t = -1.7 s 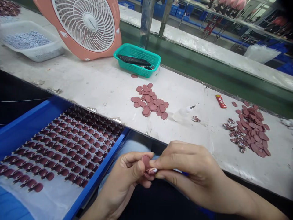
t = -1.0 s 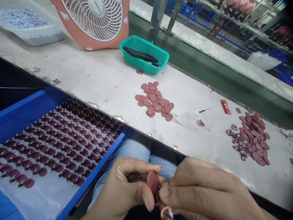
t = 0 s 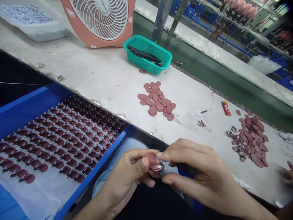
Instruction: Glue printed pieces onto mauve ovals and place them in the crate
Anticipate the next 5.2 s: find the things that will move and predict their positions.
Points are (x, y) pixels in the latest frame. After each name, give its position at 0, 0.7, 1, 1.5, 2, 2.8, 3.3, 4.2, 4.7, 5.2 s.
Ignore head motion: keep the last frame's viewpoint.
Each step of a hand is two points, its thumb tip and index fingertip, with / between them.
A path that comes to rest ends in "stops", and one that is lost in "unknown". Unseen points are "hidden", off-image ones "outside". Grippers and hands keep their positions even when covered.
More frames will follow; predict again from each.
mauve oval with printed piece: (153, 164) (155, 179) (156, 178) (154, 165) (154, 162) (153, 158) (150, 155) (42, 160) (38, 178) (41, 178)
left hand: (152, 156)/(159, 154) (166, 187)/(158, 162) (164, 185)/(158, 162) (154, 159)/(158, 156) (151, 155)/(156, 158) (152, 153)/(153, 153) (145, 147)/(152, 146) (51, 159)/(53, 155) (45, 173)/(43, 175) (54, 154)/(51, 148)
right hand: (164, 179)/(156, 160) (169, 189)/(162, 183) (170, 188)/(161, 183) (162, 173)/(156, 168) (164, 168)/(155, 156) (157, 161)/(153, 159) (155, 156)/(151, 154) (142, 162)/(134, 160) (159, 150)/(156, 149) (199, 131)/(230, 121)

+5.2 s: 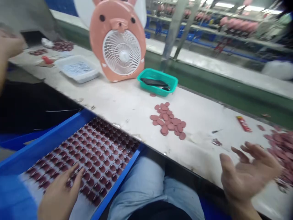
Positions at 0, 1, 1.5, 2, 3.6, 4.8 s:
mauve oval with printed piece: (72, 191) (86, 188) stops
mauve oval: hidden (177, 159) (165, 169) (169, 174) (169, 176) hidden
translucent glue bottle: (201, 136) (197, 152) (199, 161) hidden (239, 209) (207, 111)
left hand: (85, 168)/(82, 163) (179, 154)/(183, 168) (164, 165)/(168, 161) (172, 175)/(165, 162) (173, 179)/(166, 165) unknown
right hand: (217, 152)/(249, 142) (181, 161)/(186, 151) (195, 167)/(195, 151) unknown

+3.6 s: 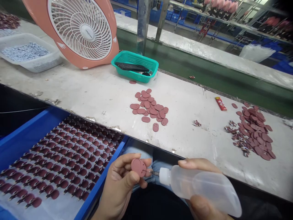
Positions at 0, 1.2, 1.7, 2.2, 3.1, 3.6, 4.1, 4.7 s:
mauve oval: (139, 167) hidden hidden hidden (149, 174) (149, 169) (148, 169) (150, 177)
small printed piece: hidden (225, 71) (221, 78) (214, 96) (160, 182) (158, 171) (154, 173) (155, 189)
translucent glue bottle: (201, 187) (185, 95) (184, 101) stops
right hand: (196, 200)/(184, 164) (184, 92)/(182, 91) (217, 73)/(217, 73) (210, 94)/(202, 94) (160, 176)/(157, 175) (158, 172)/(154, 171) (158, 172)/(156, 173) (165, 190)/(158, 190)

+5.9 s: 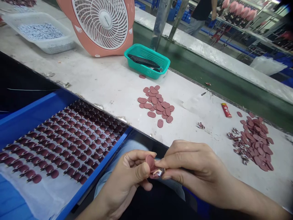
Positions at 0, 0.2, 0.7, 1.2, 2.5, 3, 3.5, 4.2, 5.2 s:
mauve oval: (151, 164) (150, 164) (151, 160) (157, 130) (41, 188) hidden hidden (46, 182) (46, 182)
small printed piece: (157, 173) (157, 173) (158, 166) (155, 137) (33, 188) hidden hidden (40, 178) (40, 178)
mauve oval: (160, 123) (160, 123) (160, 123) (160, 123) (160, 123) (160, 123) (159, 129) hidden (154, 157)
translucent glue bottle: (192, 101) (192, 101) (192, 101) (192, 101) (192, 101) (192, 101) (192, 101) (171, 135) hidden
left hand: (151, 163)/(153, 157) (152, 163)/(152, 158) (153, 160)/(153, 154) (152, 142)/(142, 136) (42, 188)/(36, 188) (68, 149)/(70, 146) (161, 143)/(169, 136) (157, 156)/(166, 159) (158, 158)/(158, 143)
right hand: (161, 176)/(152, 171) (160, 176)/(152, 172) (159, 170)/(152, 167) (162, 143)/(158, 137) (150, 158)/(146, 159) (189, 131)/(216, 119) (178, 109)/(200, 98) (160, 143)/(157, 145) unknown

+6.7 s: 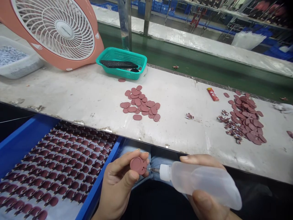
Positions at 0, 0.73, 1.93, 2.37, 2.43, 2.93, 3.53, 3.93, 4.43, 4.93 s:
mauve oval: (138, 166) (139, 166) hidden hidden hidden (143, 159) (144, 171) (145, 166) stops
small printed piece: hidden hidden hidden (213, 69) (214, 68) (183, 123) (153, 171) (150, 168) (150, 165) (149, 172)
translucent glue bottle: (201, 182) (201, 176) (170, 109) stops
right hand: (195, 194)/(187, 160) (196, 184)/(188, 156) (195, 77)/(195, 73) (215, 57)/(212, 59) (213, 60)/(212, 60) (185, 128)/(180, 122) (156, 179)/(151, 174) (153, 174)/(148, 175) (154, 169)/(149, 173) (154, 174)/(146, 180)

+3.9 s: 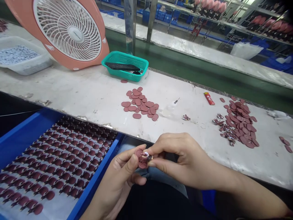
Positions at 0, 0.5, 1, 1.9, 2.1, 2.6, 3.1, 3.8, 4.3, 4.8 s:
mauve oval: (141, 158) (142, 157) (140, 158) (136, 162) (136, 162) (138, 158) (138, 158) (137, 157) (136, 155) (134, 131)
small printed piece: (146, 156) (146, 156) (145, 160) (143, 172) (143, 173) (143, 161) (142, 160) (141, 159) (140, 156) (130, 138)
left hand: (140, 154)/(144, 147) (140, 151)/(144, 147) (141, 152)/(144, 149) (138, 161)/(144, 153) (137, 161)/(143, 152) (139, 151)/(146, 149) (139, 151)/(145, 150) (138, 150)/(143, 149) (135, 147)/(141, 144) (138, 139)/(131, 138)
right hand: (148, 162)/(144, 162) (149, 158)/(145, 161) (149, 162)/(142, 166) (151, 172)/(137, 170) (152, 173)/(138, 170) (148, 163)/(138, 159) (144, 161)/(139, 161) (142, 161)/(139, 162) (142, 157)/(138, 158) (138, 141)/(134, 137)

